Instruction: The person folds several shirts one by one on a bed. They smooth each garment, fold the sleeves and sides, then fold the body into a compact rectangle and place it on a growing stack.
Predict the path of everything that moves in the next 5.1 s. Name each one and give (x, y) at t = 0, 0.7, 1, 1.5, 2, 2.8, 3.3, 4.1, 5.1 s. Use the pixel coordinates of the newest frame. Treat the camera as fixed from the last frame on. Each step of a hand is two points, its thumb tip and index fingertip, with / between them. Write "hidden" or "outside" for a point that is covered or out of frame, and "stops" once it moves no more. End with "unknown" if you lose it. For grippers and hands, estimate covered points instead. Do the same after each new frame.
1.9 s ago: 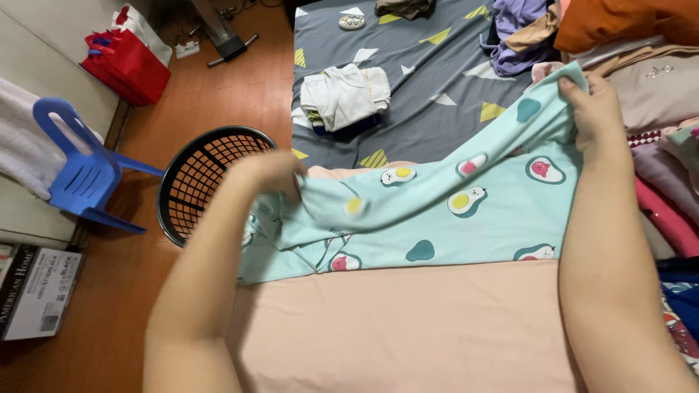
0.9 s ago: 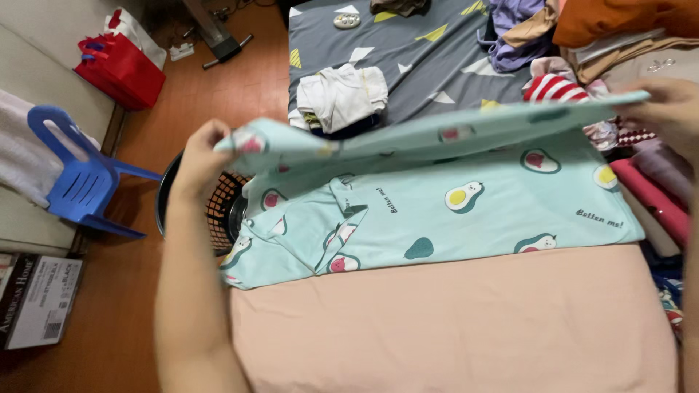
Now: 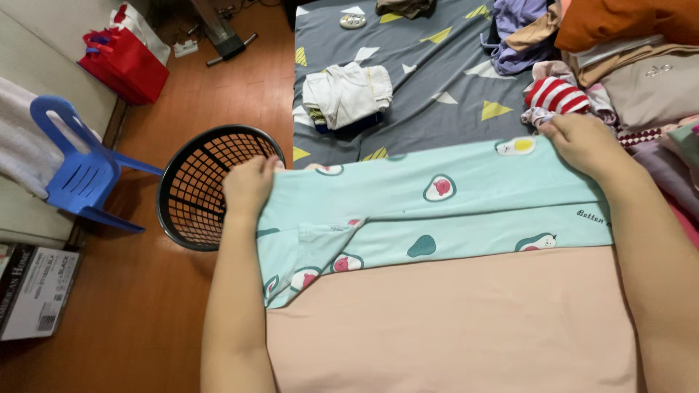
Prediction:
mint avocado-print shirt: (437, 207) (429, 208) (427, 213) (433, 211) (435, 212) (435, 212) (435, 212) (483, 214) (418, 232)
left hand: (277, 158)/(266, 172) (324, 272)/(321, 251) (326, 270)/(311, 239) (270, 195)/(259, 182) (268, 210)/(248, 193) (341, 218)/(320, 186) (331, 220)/(299, 190) (318, 270)/(330, 241) (386, 217)/(372, 188)
right hand: (541, 127)/(552, 135) (345, 280)/(327, 250) (314, 244)/(325, 252) (341, 190)/(330, 197) (344, 196)/(346, 161) (335, 239)/(327, 200) (547, 173)/(571, 145) (656, 160)/(667, 125) (455, 188)/(462, 154)

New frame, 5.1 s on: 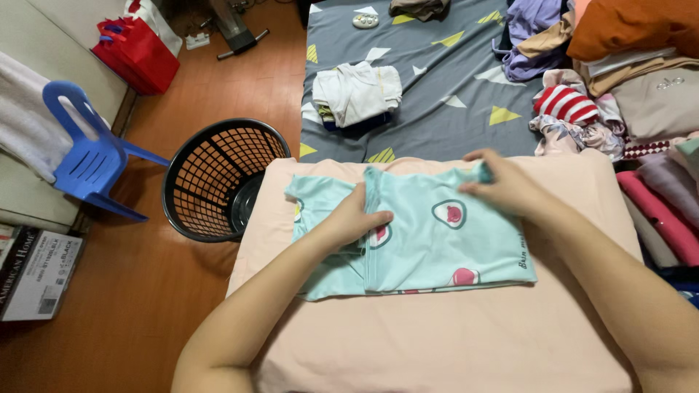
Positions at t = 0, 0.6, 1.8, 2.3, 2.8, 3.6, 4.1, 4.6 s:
mint avocado-print shirt: (421, 231) (460, 210) (427, 206) (430, 210) (435, 206) (429, 207) (430, 215) (430, 215)
left hand: (390, 214)/(378, 186) (442, 193)/(432, 172) (470, 188)/(438, 144) (385, 201)/(359, 168) (498, 147)/(472, 141) (500, 166)/(503, 138) (384, 204)/(359, 170) (444, 222)/(427, 179)
right hand: (460, 189)/(468, 157) (470, 188)/(486, 152) (429, 203)/(426, 160) (476, 217)/(487, 173) (533, 254)/(539, 232) (500, 231)/(502, 193) (471, 207)/(494, 166) (436, 214)/(445, 175)

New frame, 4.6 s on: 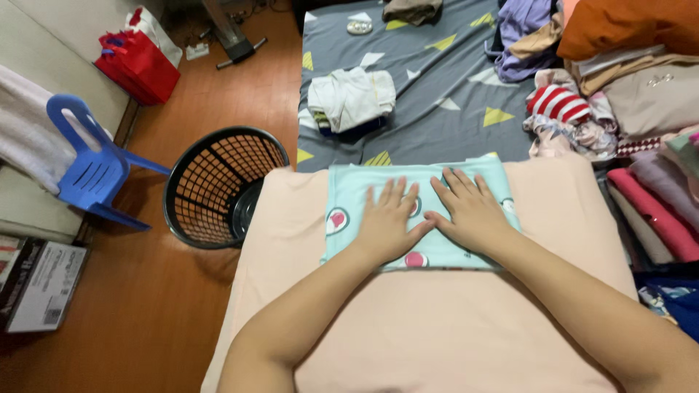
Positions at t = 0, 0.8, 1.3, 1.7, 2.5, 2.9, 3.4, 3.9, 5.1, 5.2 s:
mint avocado-print shirt: (421, 215) (511, 204) (440, 206) (430, 212) (439, 208) (404, 154) (361, 58) (417, 137) outside outside
left hand: (433, 224)/(416, 182) (423, 282)/(429, 238) (415, 174)/(425, 159) (397, 196)/(376, 151) (427, 184)/(408, 141) (367, 141)/(389, 103) (313, 61)/(317, 51) (395, 134)/(400, 117) outside outside
right hand: (426, 217)/(433, 177) (571, 172)/(573, 132) (422, 191)/(416, 150) (410, 229)/(416, 186) (446, 206)/(462, 164) (430, 138)/(401, 103) (398, 42)/(390, 33) (433, 114)/(426, 111) outside outside

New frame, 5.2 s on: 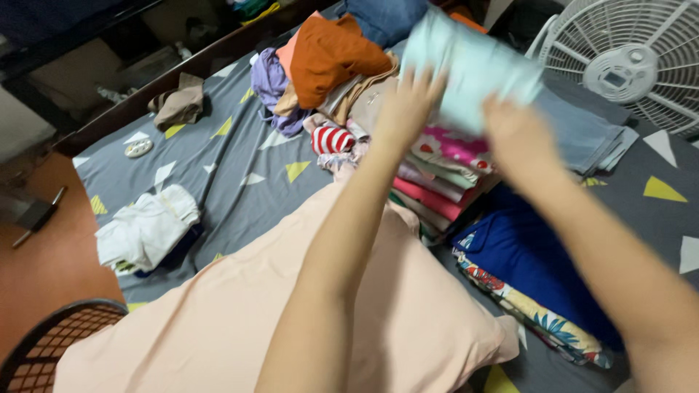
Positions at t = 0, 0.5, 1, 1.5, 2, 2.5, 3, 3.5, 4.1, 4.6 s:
mint avocado-print shirt: (472, 74) (458, 109) (436, 111) stops
rust-orange shirt: (333, 60) (333, 60) (333, 60) (333, 60) (337, 44) (305, 24) (241, 188) (262, 178) (236, 213) (308, 329)
bundle of coral, white and tan clothes: (349, 96) (349, 96) (349, 96) (349, 96) (341, 71) (275, 66) (224, 213) (207, 203) (192, 211) (169, 250)
beige sweatshirt: (374, 107) (374, 107) (374, 107) (374, 107) (374, 107) (365, 66) (309, 143) stops
left hand: (429, 94)/(444, 65) (420, 144)/(430, 108) (308, 147)/(295, 117) (273, 167)/(252, 158) (273, 170)/(257, 158) (255, 177)/(243, 170) (197, 214)/(185, 228) (242, 215)/(239, 198) (218, 211)/(199, 210) (256, 268)/(256, 249)
right hand: (499, 127)/(491, 100) (437, 110)/(435, 89) (406, 103)/(426, 84) (339, 109)/(358, 103) (320, 54)/(366, 70) (291, 23)/(282, 22) (249, 201)/(268, 181) (291, 171)/(295, 181) (239, 229)/(242, 232) (230, 294)/(229, 276)

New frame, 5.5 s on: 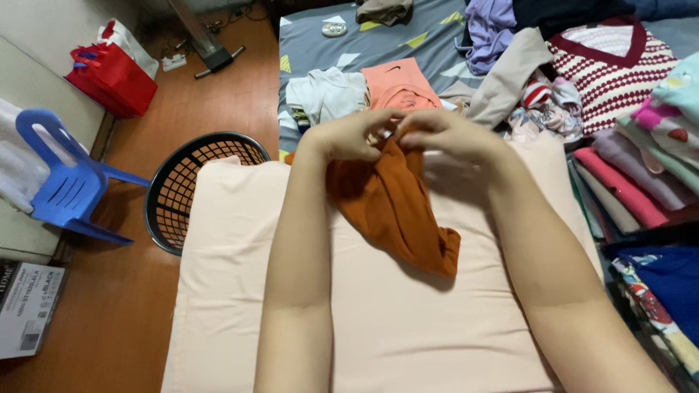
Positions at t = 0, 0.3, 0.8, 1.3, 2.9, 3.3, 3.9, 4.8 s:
rust-orange shirt: (391, 207) (426, 145) (397, 122) (394, 125) (346, 84) (353, 39) (432, 244) (421, 206)
left hand: (374, 158)/(403, 129) (347, 139)/(360, 121) (252, 128)/(244, 106) (391, 111)/(394, 92) (217, 25)/(213, 16) (153, 46)/(152, 43) (306, 167)/(275, 178) (256, 130)/(253, 133)
right hand: (408, 140)/(401, 138) (493, 58)/(491, 60) (547, 29)/(544, 28) (397, 123)/(407, 89) (468, 61)/(462, 41) (562, 29)/(563, 9) (481, 145)/(506, 146) (532, 80)/(537, 54)

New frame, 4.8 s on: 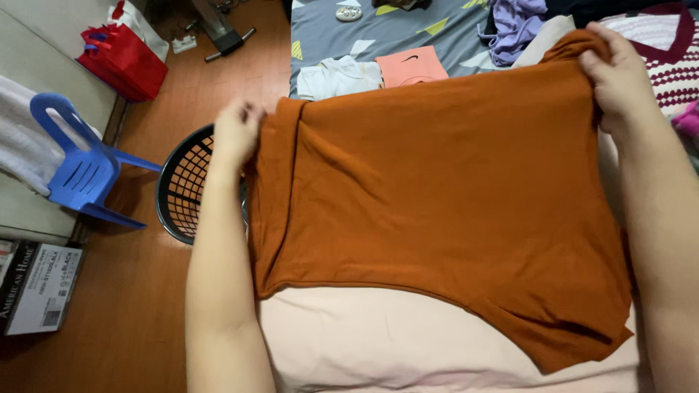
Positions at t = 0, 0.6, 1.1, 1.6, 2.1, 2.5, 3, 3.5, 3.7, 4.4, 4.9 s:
rust-orange shirt: (437, 202) (436, 222) (435, 230) (436, 224) (436, 224) (431, 219) (445, 164) (439, 172) (423, 126) (431, 143) (447, 207)
left hand: (263, 115)/(260, 118) (276, 131)/(274, 141) (289, 164)/(275, 163) (384, 159)/(368, 126) (329, 195)/(301, 167) (393, 294)/(392, 270) (245, 161)/(259, 162) (269, 163)/(278, 155) (240, 107)/(247, 102) (215, 179)/(233, 163) (290, 212)/(282, 203)
right hand: (570, 65)/(578, 34) (454, 172)/(455, 140) (454, 174)/(457, 144) (431, 184)/(435, 142) (478, 222)/(476, 173) (466, 311)/(460, 284) (564, 154)/(554, 155) (559, 182)/(550, 166) (576, 79)/(569, 70) (594, 137)/(578, 120) (561, 178)/(571, 177)

